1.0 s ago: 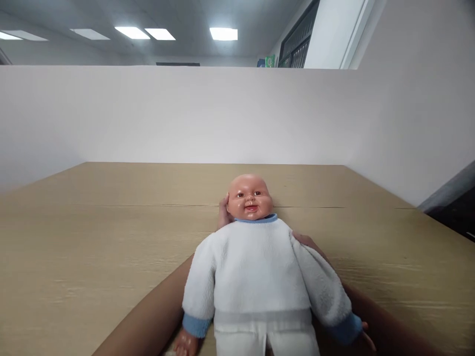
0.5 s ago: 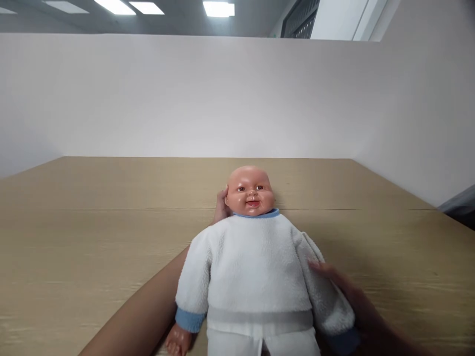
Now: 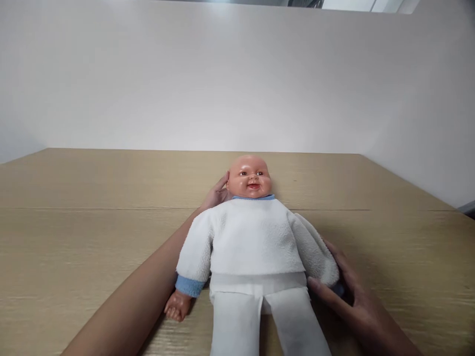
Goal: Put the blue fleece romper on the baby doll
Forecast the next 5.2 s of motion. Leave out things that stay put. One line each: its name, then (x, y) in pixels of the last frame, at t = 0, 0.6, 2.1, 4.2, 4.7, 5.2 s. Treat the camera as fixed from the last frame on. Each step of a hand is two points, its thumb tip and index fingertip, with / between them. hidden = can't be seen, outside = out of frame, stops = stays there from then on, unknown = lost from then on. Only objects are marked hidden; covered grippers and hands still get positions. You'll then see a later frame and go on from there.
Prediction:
baby doll: (258, 259) (256, 254) (251, 241) hidden hidden hidden
left hand: (230, 174)/(252, 180) (233, 176)/(249, 180) (226, 182)/(234, 179) unknown

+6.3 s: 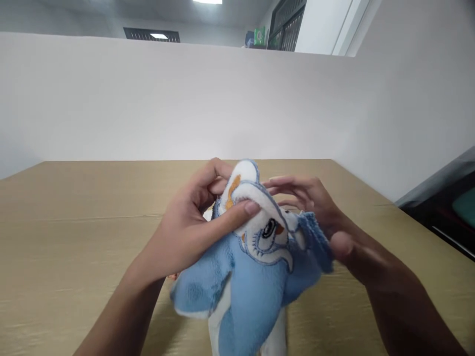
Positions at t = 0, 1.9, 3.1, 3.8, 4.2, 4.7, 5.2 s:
blue fleece romper: (252, 262) (248, 272) outside outside outside (245, 310) (248, 355)
right hand: (332, 247)/(273, 190) (292, 308)/(251, 254) outside outside (267, 355)/(254, 340) (257, 301)/(251, 299) (254, 349)/(244, 305)

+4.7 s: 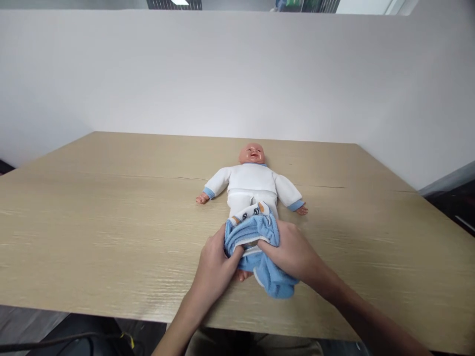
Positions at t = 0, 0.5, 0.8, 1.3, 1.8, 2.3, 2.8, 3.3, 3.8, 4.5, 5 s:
blue fleece romper: (255, 245) (254, 274) (252, 266) (252, 242) (260, 249) (259, 253) (263, 252) (267, 250) (272, 253) (276, 258) (270, 244)
left hand: (240, 244)/(241, 228) (240, 276)/(241, 271) (236, 270)/(233, 256) (227, 235)/(231, 224) (222, 235)/(225, 210) (269, 231)/(266, 224) (262, 246)/(267, 231) (270, 240)/(282, 219) (268, 238)/(270, 234) (268, 249)/(281, 246) (256, 256)/(283, 241)
right hand: (264, 241)/(260, 239) (259, 270)/(253, 245) (260, 270)/(254, 257) (258, 259)/(247, 231) (272, 238)/(272, 226) (279, 240)/(266, 236) (292, 256)/(288, 227) (295, 243)/(274, 235) (305, 276)/(283, 265) (317, 279)/(287, 271) (300, 252)/(274, 239)

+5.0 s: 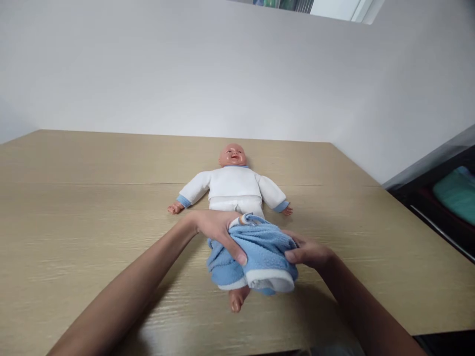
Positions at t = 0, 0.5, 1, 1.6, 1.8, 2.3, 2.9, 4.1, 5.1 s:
blue fleece romper: (254, 253) (257, 261) (259, 266) (260, 279) (260, 282) (264, 283) (261, 280) (247, 261) (238, 248)
left hand: (238, 271)/(267, 248) (239, 283)/(265, 262) (257, 273)/(265, 270) (254, 279)/(264, 267) (259, 279)/(262, 258) (263, 279)/(261, 251) (259, 274)/(256, 247) (241, 283)/(238, 249) (209, 231)/(218, 232)
right hand: (285, 259)/(259, 245) (272, 283)/(263, 259) (280, 274)/(269, 259) (269, 296)/(265, 276) (273, 293)/(268, 277) (279, 292)/(275, 277) (271, 290)/(263, 273) (266, 289)/(266, 265) (257, 216)/(257, 220)

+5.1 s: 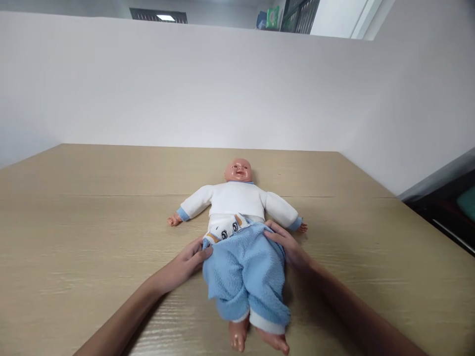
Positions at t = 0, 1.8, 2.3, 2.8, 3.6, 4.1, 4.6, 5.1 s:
blue fleece romper: (245, 265) (239, 248) (244, 245) (242, 244) (239, 250) (239, 247) (234, 250) (233, 249)
left hand: (215, 246)/(224, 247) (208, 230)/(219, 218) (219, 231)/(225, 218) (209, 220)/(216, 215) (213, 216)/(218, 208) (212, 208)/(217, 203) (208, 210)/(214, 207) (203, 215)/(205, 217)
right hand: (264, 231)/(264, 235) (266, 228)/(261, 225) (265, 216)/(256, 213) (270, 218)/(269, 218) (266, 216)/(258, 217) (268, 207)/(263, 204) (267, 214)/(266, 220) (264, 222)/(261, 218)

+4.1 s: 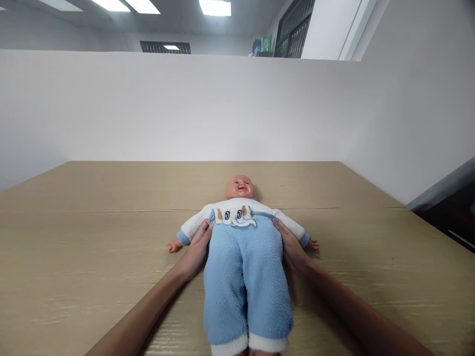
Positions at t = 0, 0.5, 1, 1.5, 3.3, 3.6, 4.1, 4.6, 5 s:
baby doll: (242, 221) (239, 223) (239, 223) (239, 223) hidden (239, 227) stops
left hand: (215, 223)/(221, 217) (212, 225)/(218, 222) (207, 230)/(209, 232) (209, 231)/(217, 223) (205, 223)/(208, 222) (205, 228)/(208, 225) (196, 223)/(193, 225) (203, 215)/(207, 215) (209, 212)/(210, 213)
right hand: (273, 220)/(267, 217) (272, 228)/(271, 235) (270, 237)/(267, 233) (270, 250)/(260, 227) unknown

